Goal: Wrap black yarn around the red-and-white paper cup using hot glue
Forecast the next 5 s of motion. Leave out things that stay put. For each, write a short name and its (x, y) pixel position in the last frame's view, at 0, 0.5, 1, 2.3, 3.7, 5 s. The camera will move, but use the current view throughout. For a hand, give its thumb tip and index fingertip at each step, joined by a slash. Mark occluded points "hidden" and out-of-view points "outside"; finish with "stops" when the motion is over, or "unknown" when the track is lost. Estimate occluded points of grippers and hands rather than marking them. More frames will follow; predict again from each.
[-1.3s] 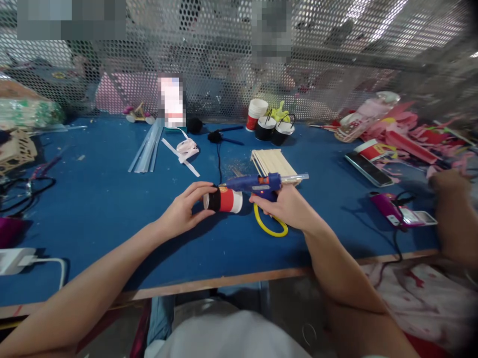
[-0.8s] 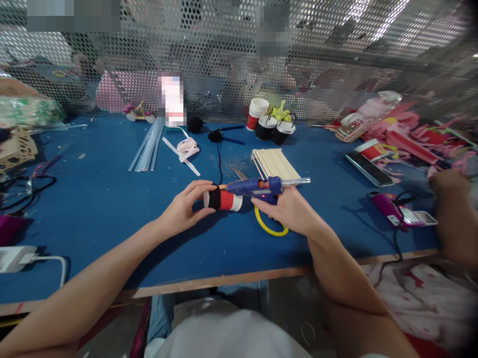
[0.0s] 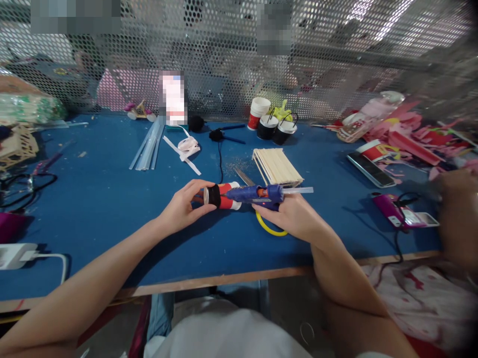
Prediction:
red-and-white paper cup with black yarn band: (222, 197) (222, 198) (224, 202) (224, 203) (228, 207) (229, 206)
blue hot glue gun: (260, 195) (259, 194) (262, 192) (262, 194) (262, 191) (281, 163)
left hand: (214, 207)/(217, 187) (214, 207)/(216, 187) (215, 211)/(219, 191) (215, 212)/(219, 191) (217, 219)/(222, 197) (216, 218)/(222, 199)
right hand: (258, 205)/(263, 212) (257, 203)/(256, 207) (258, 203)/(271, 215) (258, 204)/(270, 214) (258, 201)/(275, 213) (246, 168)/(248, 178)

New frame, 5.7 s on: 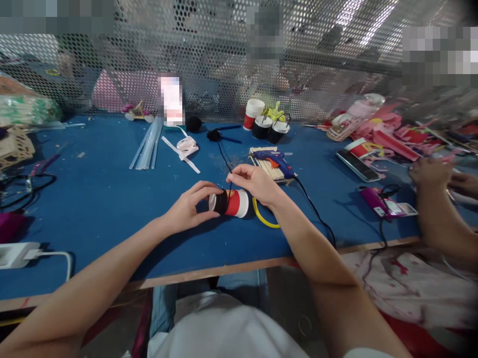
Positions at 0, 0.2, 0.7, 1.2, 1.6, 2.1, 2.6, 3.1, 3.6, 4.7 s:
right hand: (229, 177)/(229, 180) (231, 174)/(232, 179) (227, 169)/(229, 175) (225, 181)/(227, 186) (224, 183)/(228, 188) (225, 184)/(230, 190) (225, 185)/(229, 190) (228, 182)/(232, 188) (229, 181)/(232, 187) (268, 153)/(267, 154)

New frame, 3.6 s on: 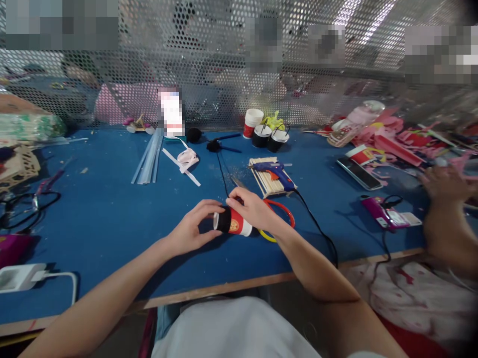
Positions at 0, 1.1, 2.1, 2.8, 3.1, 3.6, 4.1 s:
red-and-white paper cup with black yarn band: (233, 222) (231, 220) (224, 205) (223, 205) (222, 203) stops
blue hot glue gun: (276, 171) (276, 171) (254, 189) (255, 200) (254, 202) (253, 209) (252, 211)
left hand: (220, 233)/(226, 213) (219, 230)/(226, 210) (212, 215)/(218, 201) (214, 213)/(218, 198) stops
right hand: (228, 199)/(232, 204) (268, 168)/(266, 168) (250, 200)/(250, 200) (250, 209)/(252, 207) (251, 212)/(250, 206) (251, 217)/(249, 214) (251, 218)/(249, 215)

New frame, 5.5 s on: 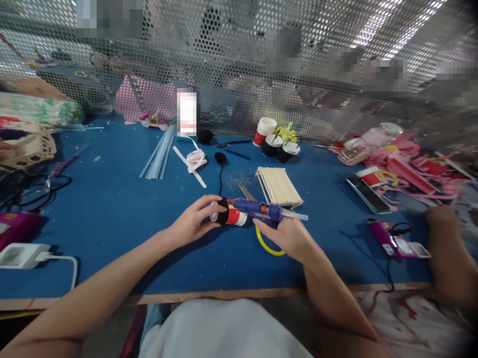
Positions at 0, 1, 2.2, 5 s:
red-and-white paper cup with black yarn band: (229, 215) (226, 208) (224, 206) (237, 226)
blue hot glue gun: (262, 211) (263, 219) (267, 211) (283, 184)
left hand: (219, 222)/(226, 211) (218, 217)/(220, 200) (217, 213)/(215, 197) (224, 241)/(232, 224)

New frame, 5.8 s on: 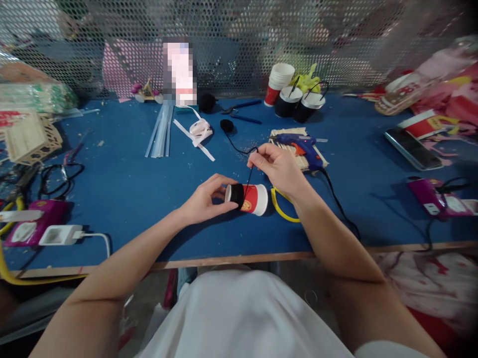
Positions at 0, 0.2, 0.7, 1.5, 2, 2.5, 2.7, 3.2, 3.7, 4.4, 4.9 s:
red-and-white paper cup with black yarn band: (247, 198) (249, 199) (251, 200) (247, 199) (246, 202) (250, 206) (252, 210) (245, 199) (242, 194) (234, 185) (233, 184)
blue hot glue gun: (301, 146) (301, 146) (301, 146) (301, 146) (301, 146) (301, 146) (301, 146) (301, 146) (304, 141) (278, 180) (275, 188)
left hand: (236, 206)/(239, 185) (236, 209)/(240, 187) (236, 213)/(244, 192) (239, 213)/(238, 182) (240, 207)/(237, 188) (242, 217)/(245, 194) (243, 221)/(253, 196) (234, 210)/(240, 188) (230, 205)/(235, 185) (228, 199)/(228, 174) (228, 198)/(226, 173)
right hand: (249, 155)/(254, 164) (247, 154)/(250, 164) (239, 169)/(247, 177) (240, 174)/(250, 181) (240, 177)/(249, 184) (242, 177)/(251, 182) (241, 178)/(248, 184) (293, 137)/(292, 142) (303, 153)/(309, 144) (268, 187)/(278, 193) (272, 192)/(278, 201)

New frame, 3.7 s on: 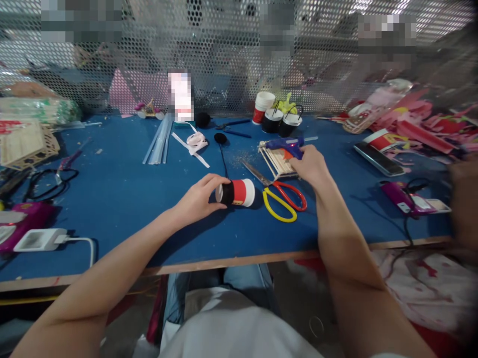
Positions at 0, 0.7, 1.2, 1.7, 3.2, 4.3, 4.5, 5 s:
red-and-white paper cup with black yarn band: (236, 193) (229, 184) (227, 184) (229, 185) (233, 190) (235, 188) stops
blue hot glue gun: (288, 147) (266, 169) (264, 177) (267, 177) (270, 173) (267, 165) (281, 147) (278, 150)
left hand: (225, 205)/(230, 184) (223, 198)/(223, 175) (223, 197)/(221, 175) (223, 199)/(223, 176) (223, 200)/(229, 181) stops
right hand: (289, 159)/(293, 152) (260, 183)/(269, 189) (264, 186)/(269, 196) (268, 188)/(265, 195) (266, 186)/(273, 193) (264, 181)/(278, 191) (276, 160)/(280, 158) (284, 152)/(292, 153)

